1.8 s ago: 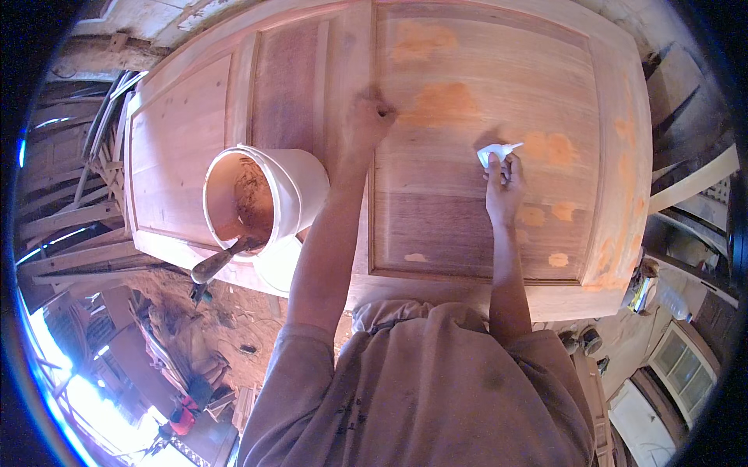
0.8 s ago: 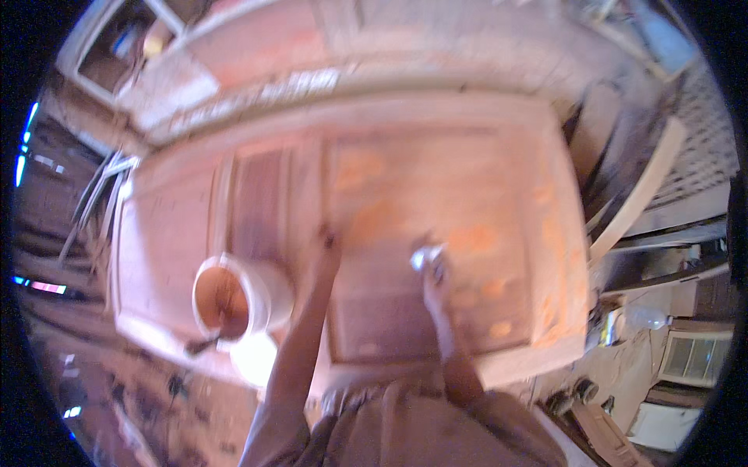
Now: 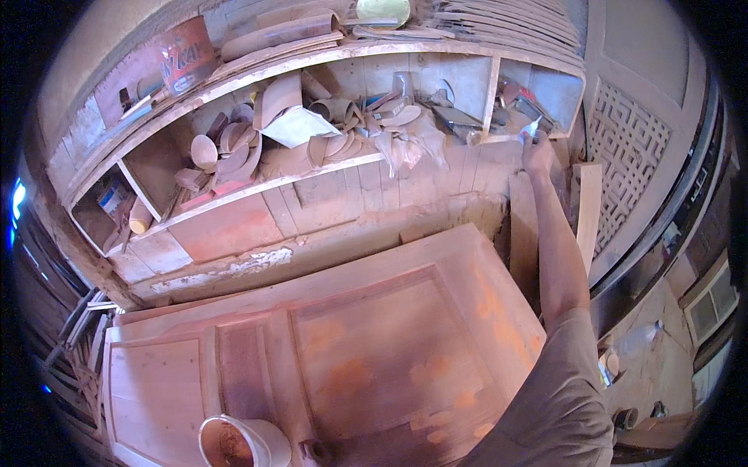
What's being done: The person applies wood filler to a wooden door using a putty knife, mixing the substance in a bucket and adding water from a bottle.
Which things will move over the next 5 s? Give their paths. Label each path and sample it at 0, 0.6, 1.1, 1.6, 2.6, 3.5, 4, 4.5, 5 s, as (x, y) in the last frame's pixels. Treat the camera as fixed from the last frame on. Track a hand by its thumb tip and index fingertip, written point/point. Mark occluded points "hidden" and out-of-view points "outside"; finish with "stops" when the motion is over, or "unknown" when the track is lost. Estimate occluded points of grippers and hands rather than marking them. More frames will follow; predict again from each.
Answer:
small white squeeze bottle: (529, 131) (521, 118) (517, 121) (526, 164) (478, 291) (300, 167) (293, 156) hidden hidden
putty knife: outside outside outside outside outside outside outside outside (226, 449)
left hand: (318, 441)/(316, 440) (318, 447)/(316, 444) (317, 447)/(315, 446) (328, 440)/(324, 442) (316, 443)/(313, 444) (331, 446)/(323, 444) (337, 445)/(325, 442) (346, 440)/(331, 432) (342, 437)/(323, 423)
right hand: (525, 131)/(530, 132) (516, 118)/(525, 120) (517, 129)/(528, 127) (526, 132)/(531, 128) (473, 299)/(486, 287) (299, 160)/(307, 145) (281, 149)/(297, 128) (230, 333)/(237, 328) (227, 442)/(227, 436)

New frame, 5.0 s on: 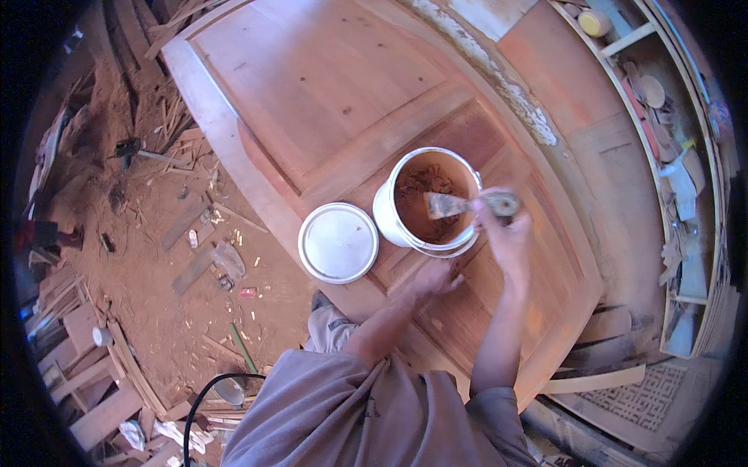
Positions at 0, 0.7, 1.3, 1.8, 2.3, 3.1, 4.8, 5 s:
putty knife: (467, 205) (461, 230) (501, 305) (489, 256) (484, 260) (504, 266) (496, 263) (493, 271)
left hand: (459, 278)/(463, 253) (466, 279)/(474, 254) (436, 288)/(441, 269) (426, 294)/(434, 270) (423, 297)/(435, 270) (428, 292)/(434, 268) (431, 285)/(441, 268) (431, 284)/(441, 267)
right hand: (479, 203)/(481, 199) (467, 254)/(470, 230) (498, 311)/(502, 303) (472, 274)/(491, 256) (472, 279)/(483, 258) (500, 282)/(496, 264) (483, 274)/(495, 261) (483, 282)/(493, 268)

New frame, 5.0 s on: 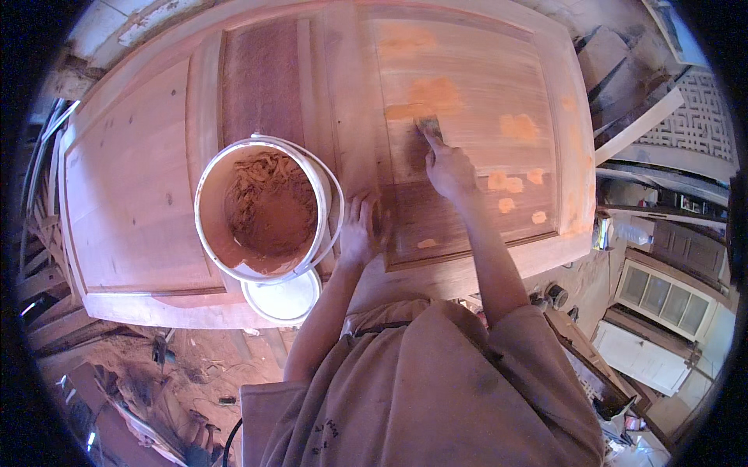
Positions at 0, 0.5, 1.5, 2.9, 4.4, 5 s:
putty knife: (432, 133) (454, 126) (466, 126) (476, 104) (459, 298) (496, 289)
small folded piece of sandpaper: hidden hidden hidden hidden (356, 246) (347, 265)
left hand: (385, 215)/(375, 194) (383, 216)/(372, 196) (381, 213)/(371, 196) (378, 215)/(366, 197) (365, 239)/(363, 229) (357, 259)/(354, 247)
right hand: (434, 153)/(431, 128) (458, 133)/(443, 121) (473, 143)/(462, 129) (485, 116)/(473, 102) (461, 300)/(459, 300) (501, 287)/(500, 290)

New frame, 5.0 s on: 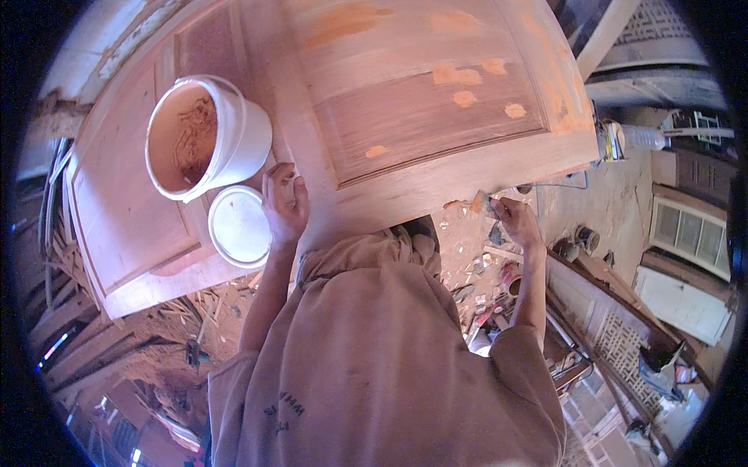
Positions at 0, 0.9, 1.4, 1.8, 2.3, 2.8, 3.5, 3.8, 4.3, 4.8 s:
putty knife: (489, 205) (182, 132) (216, 150) (212, 132) (217, 133) (192, 140) (199, 142) (202, 132) (208, 116) (182, 134)
small folded piece of sandpaper: (289, 187) (215, 253) stops
left hand: (299, 180)/(292, 167) (212, 241)/(203, 239) (213, 245)/(204, 246) stops
right hand: (493, 201)/(496, 208) (219, 122)/(177, 109) (218, 134)/(224, 134) (207, 111)/(217, 109) (212, 110)/(226, 111) (200, 132)/(199, 123) (199, 123)/(210, 119) (217, 129)/(228, 127) (221, 117)/(243, 109) (203, 151)/(194, 122)

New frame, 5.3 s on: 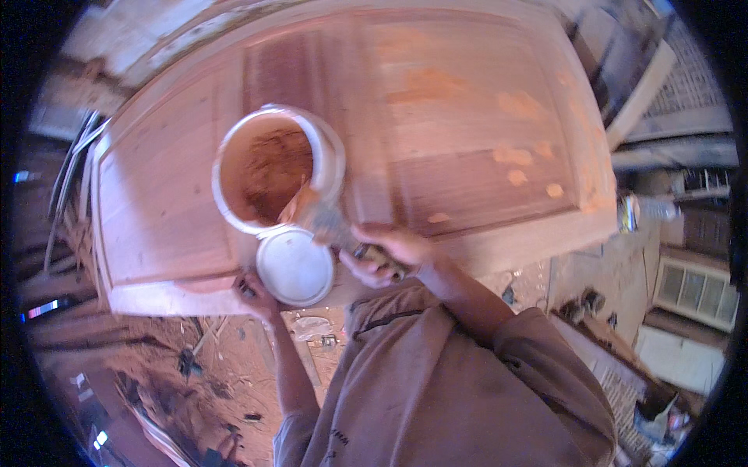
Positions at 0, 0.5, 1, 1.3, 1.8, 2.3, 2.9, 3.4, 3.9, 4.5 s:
putty knife: (339, 233) (489, 233) (464, 233) (426, 224) (400, 170) (426, 241) (458, 223) (469, 218) (483, 217) (502, 208)
right hand: (356, 226)/(324, 252) (498, 240)/(480, 230) (471, 256)/(471, 231) (436, 227)/(428, 227) (393, 169)/(403, 162) (421, 253)/(423, 255) (457, 238)/(461, 215) (464, 232)/(470, 212) (482, 230)/(486, 208) (501, 218)/(505, 200)

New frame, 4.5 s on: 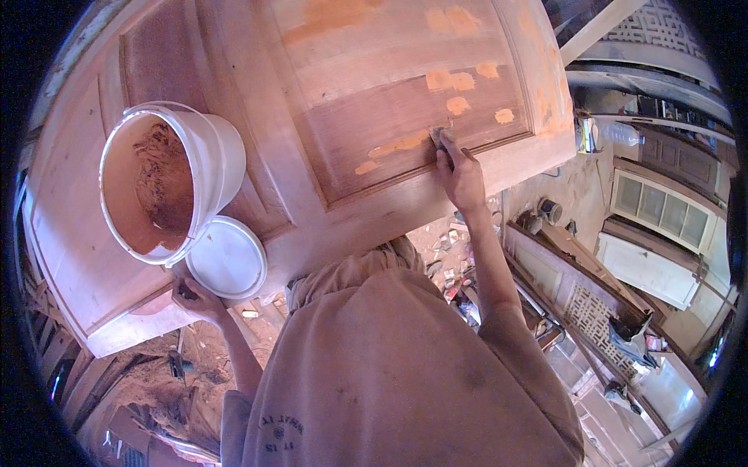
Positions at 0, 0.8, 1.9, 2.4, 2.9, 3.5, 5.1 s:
putty knife: (443, 144) (473, 135) (406, 152) (527, 111) (503, 162) (509, 118) (505, 118)
left hand: (185, 279)/(179, 279) (184, 279)/(178, 281) (185, 277)/(179, 278) (185, 276)/(179, 277) (177, 276)/(173, 278) (236, 300)/(222, 303) (343, 225)/(329, 219)
right hand: (443, 155)/(446, 133) (475, 147)/(474, 126) (413, 164)/(402, 153) (526, 117)/(518, 103) (508, 145)/(494, 138) (513, 117)/(512, 106) (503, 129)/(503, 112)

